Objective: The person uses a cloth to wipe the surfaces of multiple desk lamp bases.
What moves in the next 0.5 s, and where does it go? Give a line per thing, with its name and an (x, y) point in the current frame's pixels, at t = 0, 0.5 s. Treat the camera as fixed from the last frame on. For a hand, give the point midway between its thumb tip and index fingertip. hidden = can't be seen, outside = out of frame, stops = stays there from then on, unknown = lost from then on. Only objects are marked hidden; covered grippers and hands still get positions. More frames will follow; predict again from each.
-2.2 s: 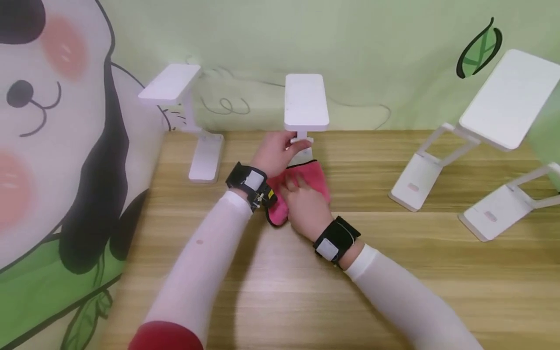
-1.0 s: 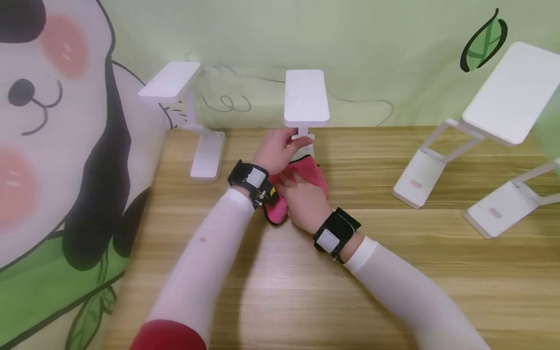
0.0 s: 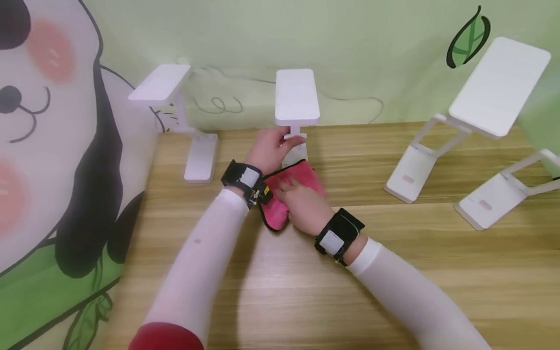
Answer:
pink cloth with black trim: (289, 189) (296, 170)
right hand: (279, 192) (292, 170)

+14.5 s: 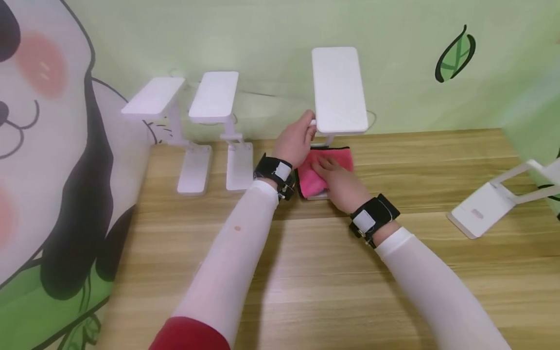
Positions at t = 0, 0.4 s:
pink cloth with black trim: (320, 169) (320, 193)
right hand: (314, 173) (311, 195)

